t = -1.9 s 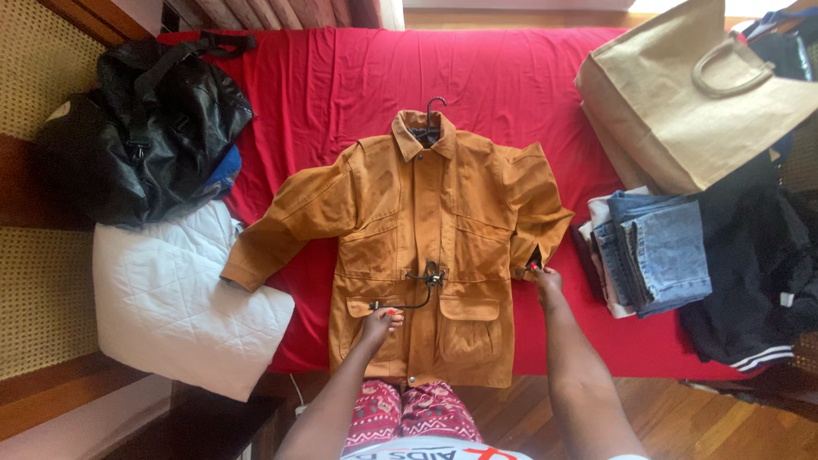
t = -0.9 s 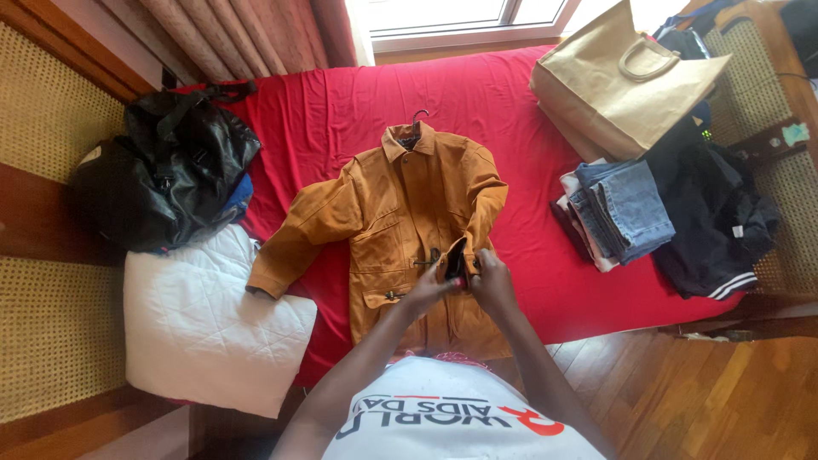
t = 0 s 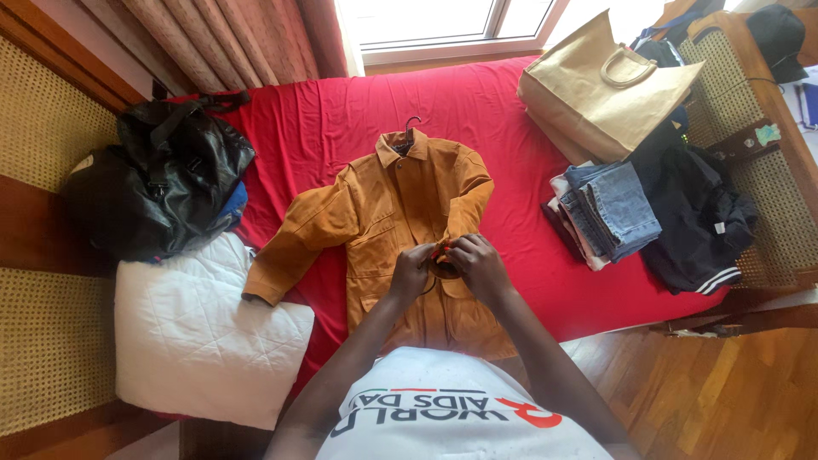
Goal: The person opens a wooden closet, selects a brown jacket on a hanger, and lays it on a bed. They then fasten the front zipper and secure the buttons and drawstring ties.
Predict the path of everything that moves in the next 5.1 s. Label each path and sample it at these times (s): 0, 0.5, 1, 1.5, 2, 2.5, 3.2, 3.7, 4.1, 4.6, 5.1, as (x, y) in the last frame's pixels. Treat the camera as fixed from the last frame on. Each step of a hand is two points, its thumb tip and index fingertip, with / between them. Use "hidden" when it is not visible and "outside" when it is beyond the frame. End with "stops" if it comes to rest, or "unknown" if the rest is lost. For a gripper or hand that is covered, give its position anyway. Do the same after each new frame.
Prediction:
left hand: (429, 256)/(439, 243) (424, 264)/(444, 248) (426, 264)/(439, 255) (424, 269)/(434, 262) (438, 265)/(433, 260) (431, 265)/(431, 260) (326, 271)/(326, 262) (294, 256)/(260, 236) (309, 248)/(292, 230) (389, 246)/(390, 243) (374, 255)/(351, 250)
right hand: (448, 258)/(449, 254) (458, 257)/(453, 236) (448, 259)/(450, 254) (445, 263)/(439, 255) (448, 264)/(448, 259) (438, 269)/(437, 260) (505, 278)/(506, 279) (416, 295)/(413, 282) (369, 279)/(371, 276) (391, 251)/(373, 256) (417, 253)/(412, 244)

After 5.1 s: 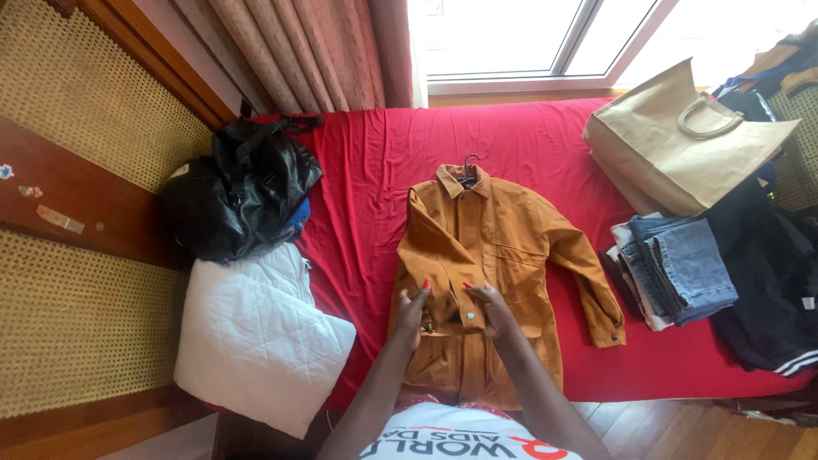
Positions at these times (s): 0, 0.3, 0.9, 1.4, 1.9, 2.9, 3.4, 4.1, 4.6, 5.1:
left hand: (426, 286)/(403, 278) (459, 305)/(413, 270) (428, 316)/(437, 300) (442, 334)/(445, 332) (440, 339)/(440, 338) (447, 336)/(450, 333) (448, 327)/(444, 326) (447, 338)/(449, 315) (444, 323)/(447, 313) (435, 321)/(437, 311)
right hand: (470, 289)/(465, 280) (471, 285)/(468, 268) (475, 301)/(471, 284) (462, 317)/(459, 311) (451, 331)/(451, 329) (455, 327)/(453, 330) (455, 340)/(453, 324) (454, 335)/(450, 323) (450, 331)/(450, 321) (444, 326)/(445, 317)

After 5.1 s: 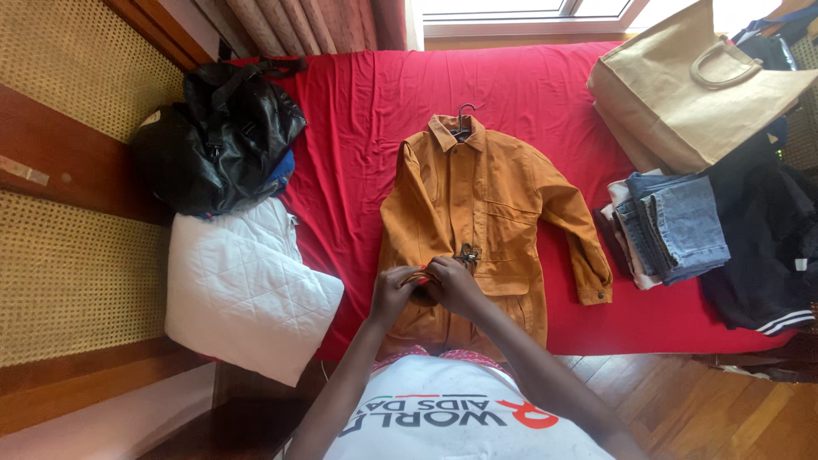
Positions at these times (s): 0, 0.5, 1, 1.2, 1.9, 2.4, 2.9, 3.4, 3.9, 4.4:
brown jacket on a black hanger: (463, 230) (461, 232) (459, 220) (459, 231) (475, 241) (584, 273) (594, 260) (587, 292) (591, 317) (667, 364)
left hand: (420, 278)/(422, 269) (267, 279)/(276, 272) (307, 293)/(307, 289) (302, 291)/(307, 288) (417, 149)/(402, 127) (522, 209)/(528, 217) (498, 194)/(509, 191) (554, 263)/(545, 251) (549, 295)/(536, 267) (732, 378)/outside
right hand: (428, 283)/(429, 274) (504, 235)/(505, 233) (516, 199)/(518, 210) (514, 199)/(514, 208) (556, 258)/(555, 223) (700, 331)/(709, 279) (742, 322)/(732, 314) (686, 243)/(732, 218) (723, 230)/(730, 221) outside

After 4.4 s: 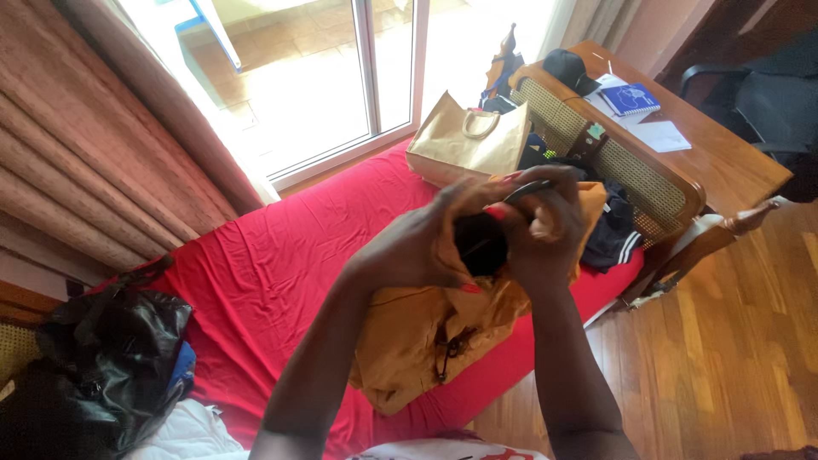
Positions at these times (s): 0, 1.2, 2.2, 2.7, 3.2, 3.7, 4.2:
brown jacket on a black hanger: (441, 307) outside outside outside outside outside outside
left hand: (476, 289)/(474, 170) outside outside outside outside outside outside
right hand: (489, 205)/(505, 190) outside outside outside outside outside outside

